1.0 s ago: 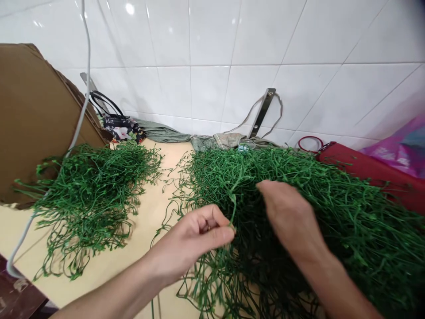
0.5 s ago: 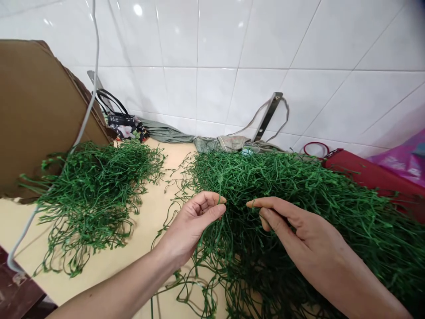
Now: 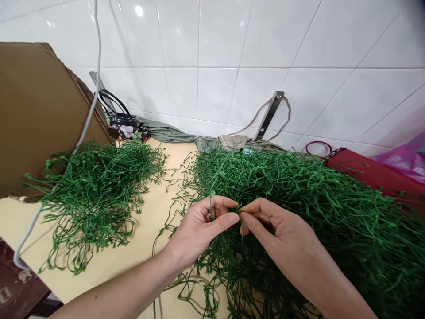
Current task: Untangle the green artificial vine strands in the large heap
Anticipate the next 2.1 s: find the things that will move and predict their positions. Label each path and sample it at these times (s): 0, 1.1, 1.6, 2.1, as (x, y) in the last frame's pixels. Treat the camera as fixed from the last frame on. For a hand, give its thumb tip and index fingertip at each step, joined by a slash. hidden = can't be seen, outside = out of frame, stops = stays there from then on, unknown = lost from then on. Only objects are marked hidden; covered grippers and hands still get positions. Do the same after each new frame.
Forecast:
green artificial vine strand: (226, 211) (190, 198) (156, 185) (215, 199)
left hand: (241, 213)/(236, 210) (215, 188)/(211, 197) (149, 165)/(157, 162) (203, 165)/(225, 167)

